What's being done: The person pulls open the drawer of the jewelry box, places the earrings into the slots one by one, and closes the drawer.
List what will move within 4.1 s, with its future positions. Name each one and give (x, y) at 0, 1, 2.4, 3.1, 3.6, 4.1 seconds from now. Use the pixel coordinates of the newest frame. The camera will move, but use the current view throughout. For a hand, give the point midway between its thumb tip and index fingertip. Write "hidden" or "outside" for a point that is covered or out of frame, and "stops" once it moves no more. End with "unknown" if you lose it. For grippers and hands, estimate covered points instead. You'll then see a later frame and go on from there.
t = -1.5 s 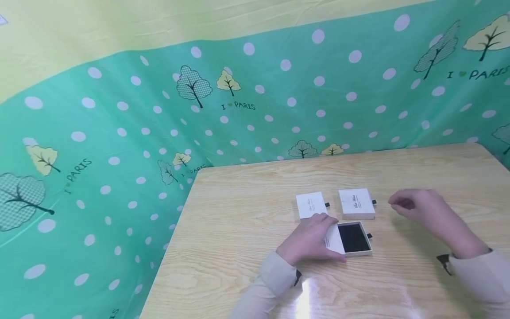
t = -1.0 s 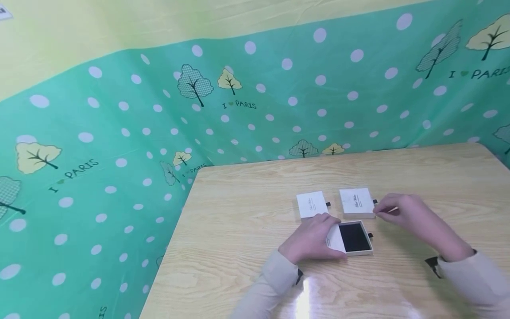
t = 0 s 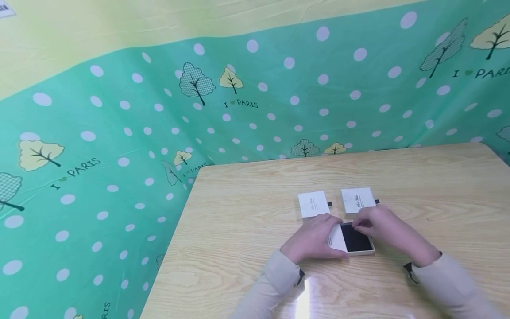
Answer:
right hand: (353, 232) (348, 236) (370, 222) (411, 218) (430, 218) (435, 221)

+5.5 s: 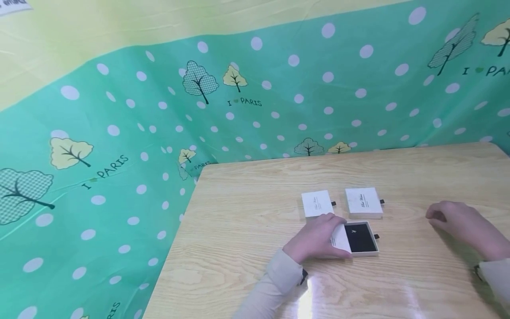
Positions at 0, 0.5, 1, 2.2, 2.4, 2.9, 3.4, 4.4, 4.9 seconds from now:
small silver earring: hidden hidden (428, 220) (406, 215) (396, 218) (376, 225) (360, 233) hidden hidden
right hand: (433, 222) (436, 223) (433, 223) (409, 220) (399, 223) (379, 230) (361, 238) (357, 249) (356, 251)

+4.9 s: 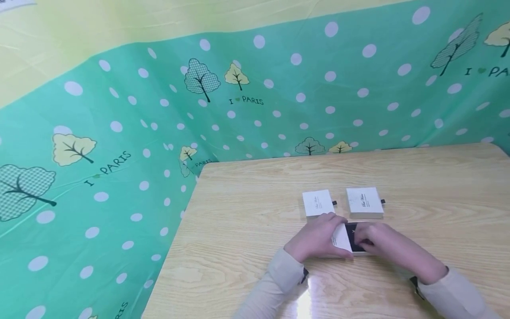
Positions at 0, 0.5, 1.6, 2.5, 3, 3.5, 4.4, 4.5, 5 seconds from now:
right hand: (356, 250) (357, 247) (380, 237) (377, 241) (374, 241) (377, 243) (365, 243) (363, 243) (356, 243)

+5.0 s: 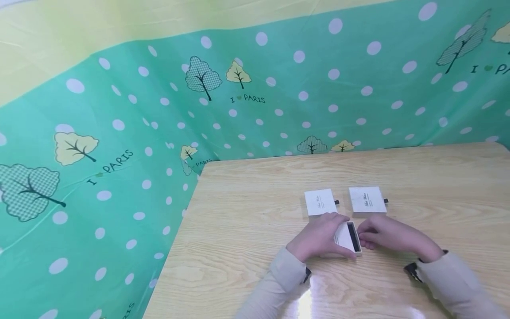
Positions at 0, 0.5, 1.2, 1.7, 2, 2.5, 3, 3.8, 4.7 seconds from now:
white drawer-style jewelry box: (344, 237) (342, 237) (339, 237) (335, 237) (335, 238) (330, 234) (314, 222) (289, 213) (279, 213)
left hand: (353, 239) (352, 240) (346, 238) (336, 240) (335, 240) (328, 237) (311, 225) (286, 215) (276, 214)
right hand: (358, 242) (351, 243) (343, 229) (335, 239) (334, 239) (332, 236) (318, 223) (292, 214) (279, 214)

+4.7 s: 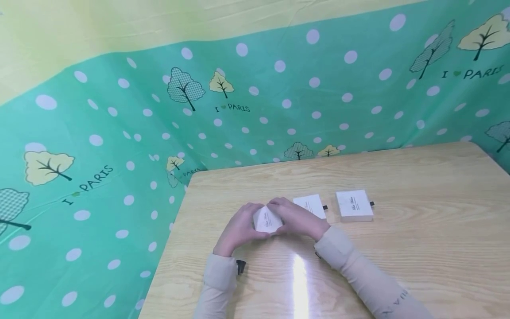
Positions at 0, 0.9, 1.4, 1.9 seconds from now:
left hand: (264, 222) (266, 222) (266, 218) (271, 212)
right hand: (268, 221) (267, 221) (267, 218) (276, 214)

